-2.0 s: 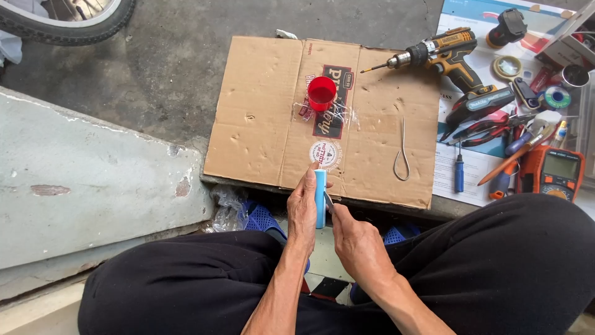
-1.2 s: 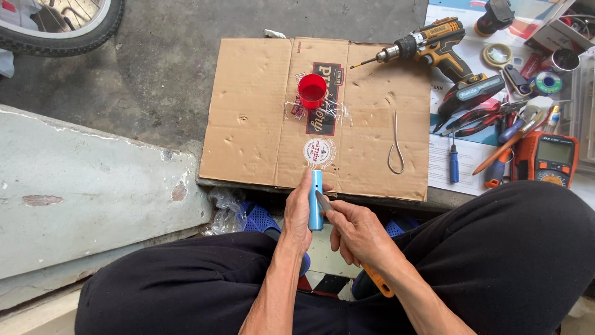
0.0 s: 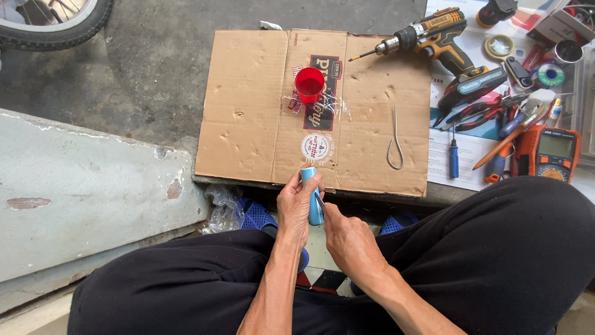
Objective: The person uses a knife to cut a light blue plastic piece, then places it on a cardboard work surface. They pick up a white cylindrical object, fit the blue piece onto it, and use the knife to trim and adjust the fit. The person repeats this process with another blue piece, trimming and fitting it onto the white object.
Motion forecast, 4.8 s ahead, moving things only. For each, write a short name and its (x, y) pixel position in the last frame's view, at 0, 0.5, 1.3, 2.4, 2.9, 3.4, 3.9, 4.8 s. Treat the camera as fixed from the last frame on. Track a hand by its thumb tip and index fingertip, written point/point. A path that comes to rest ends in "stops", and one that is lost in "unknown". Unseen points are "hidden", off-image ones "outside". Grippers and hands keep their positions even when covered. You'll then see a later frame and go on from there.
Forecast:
orange-handled knife: (323, 205) (350, 243) (321, 219) (355, 226) (359, 223) (359, 223) (369, 205) (349, 173)
light blue plastic cover: (312, 196) (313, 195) (303, 190) (322, 182) (329, 177) (328, 178) (333, 175) (335, 183)
left hand: (318, 175)/(312, 162) (323, 173)/(314, 163) (309, 168)/(301, 159) (319, 166)/(321, 161) (327, 174)/(328, 156) (326, 175)/(329, 157) (334, 179)/(325, 155) (340, 185)/(333, 164)
right hand: (327, 218)/(326, 221) (327, 213)/(322, 205) (326, 228)/(328, 233) (325, 194)/(327, 209) (331, 190)/(326, 210) (332, 194)/(336, 216) (357, 177)/(353, 157) (346, 181)/(346, 208)

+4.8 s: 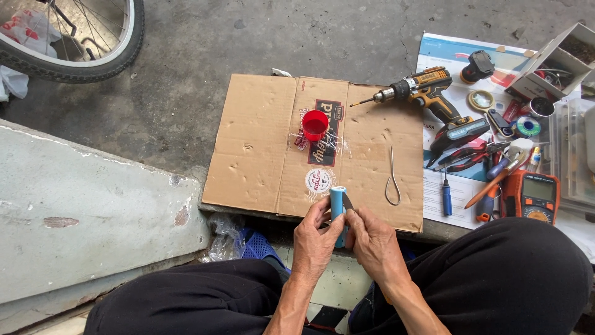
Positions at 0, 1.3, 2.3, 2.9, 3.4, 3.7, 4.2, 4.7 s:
orange-handled knife: (351, 207) (400, 218) (414, 152) stops
light blue plastic cover: (337, 216) (314, 189) (265, 167) stops
white cylindrical device with blue trim: (340, 214) (361, 245) hidden (357, 250) (357, 251) (357, 251) (349, 225) (342, 187)
left hand: (343, 217)/(336, 197) (311, 186)/(310, 185) (254, 196)/(248, 190) (324, 241)/(330, 240) (342, 252)/(343, 253) (336, 248)/(337, 247) (324, 234)/(325, 222) (316, 192)/(319, 174)
right hand: (349, 213)/(349, 239) (388, 205)/(383, 217) (364, 257)/(359, 260) (372, 253)/(372, 263) (377, 256)/(371, 262) (376, 260)/(372, 263) (370, 238)/(366, 235) (371, 202)/(378, 187)

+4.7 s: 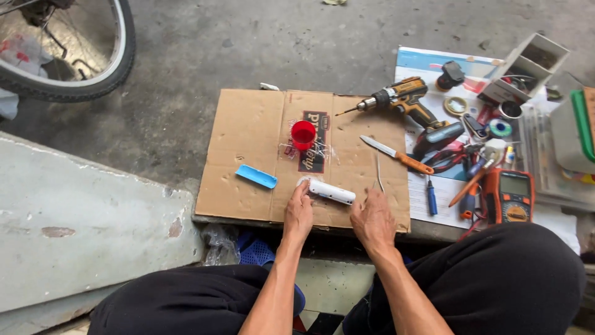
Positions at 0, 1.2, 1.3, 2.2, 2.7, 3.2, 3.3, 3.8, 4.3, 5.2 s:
white cylindrical device with blue trim: (331, 192) (331, 199) (330, 199) (327, 202) (321, 207) (324, 204) (324, 204) (327, 204) (328, 203) (313, 200)
left hand: (306, 198)/(309, 181) (326, 200)/(319, 186) (327, 201)/(319, 187) (330, 204)/(318, 190) (304, 187)/(313, 196) (316, 196)/(320, 194) (318, 197)/(320, 192) (324, 200)/(320, 191) (329, 204)/(324, 193) (302, 188)/(304, 196)
right hand: (359, 204)/(365, 190) (329, 217)/(338, 204) (328, 219)/(338, 204) (326, 222)/(337, 204) (324, 226)/(330, 206) (329, 225)/(332, 206) (329, 224)/(333, 206) (329, 223)/(334, 207) (329, 223)/(335, 208) (324, 216)/(330, 197)

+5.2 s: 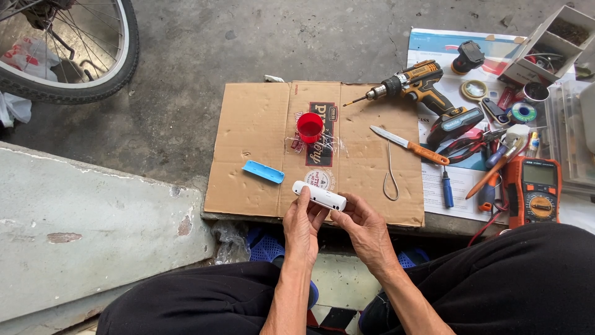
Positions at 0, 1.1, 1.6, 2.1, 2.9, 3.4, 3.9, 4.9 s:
white cylindrical device with blue trim: (320, 195) (313, 197) (308, 196) (298, 202) (304, 212) (298, 210) (299, 210) (308, 203)
left hand: (308, 183)/(311, 191) (306, 183)/(300, 191) (305, 183)/(294, 191) (292, 190)/(290, 198) (303, 194)/(310, 210) (291, 193)/(303, 203) (289, 194)/(306, 194) (294, 196)/(301, 192)
right hand: (331, 212)/(338, 191) (342, 209)/(329, 201) (335, 208)/(325, 204) (319, 214)/(312, 219) (305, 238)/(301, 241) (305, 238)/(294, 234) (306, 237)/(298, 236) (316, 224)/(312, 223)

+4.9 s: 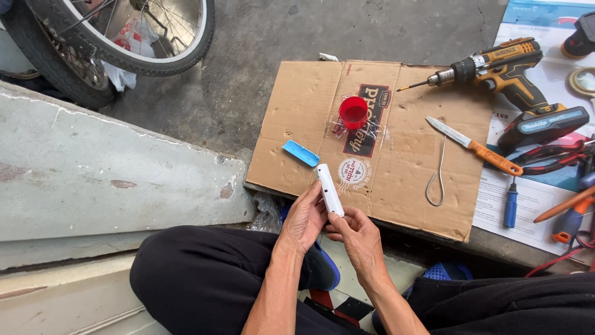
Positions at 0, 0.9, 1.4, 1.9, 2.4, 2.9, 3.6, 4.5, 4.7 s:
orange-handled knife: (471, 145) (471, 145) (471, 145) (471, 145) (471, 145) (471, 145) (471, 145) (463, 138) (407, 192)
white cylindrical device with blue trim: (330, 191) (348, 190) (347, 190) (346, 191) (352, 194) (350, 194) (360, 186) (353, 180) (356, 181)
left hand: (318, 182)/(328, 178) (348, 191)/(344, 174) (336, 180)/(338, 170) (335, 184)/(333, 167) (344, 195)/(342, 173) (341, 198)/(349, 180) (358, 187)/(370, 180) (353, 177)/(362, 174) (359, 175)/(360, 174)
right hand: (332, 214)/(331, 211) (356, 201)/(346, 196) (356, 204)/(357, 191) (356, 206)/(353, 191) (353, 204)/(356, 190) (353, 209)/(357, 191) (364, 190)/(363, 179) (466, 140)/(465, 146) (417, 182)/(413, 182)

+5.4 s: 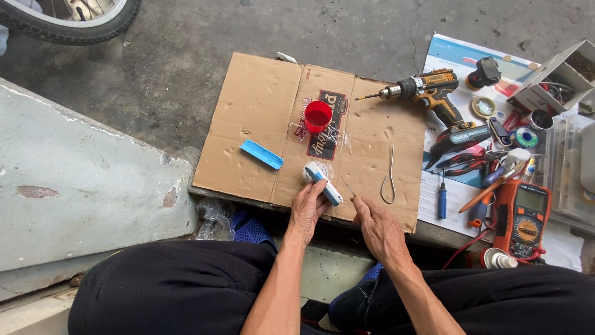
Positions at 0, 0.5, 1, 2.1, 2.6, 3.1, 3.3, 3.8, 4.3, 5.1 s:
orange-handled knife: (357, 201) (355, 212) (365, 220) (369, 224) (369, 222) (358, 213) (359, 218) (358, 219) (373, 225) (359, 218)
right hand: (358, 201)/(350, 208) (348, 210)/(345, 214) (349, 209)/(345, 207) (352, 215)/(350, 216) (353, 213)/(353, 219) (345, 209)/(346, 220) (353, 215)/(348, 221) (352, 217)/(351, 229) (368, 219)/(365, 239) (351, 218)/(349, 216)

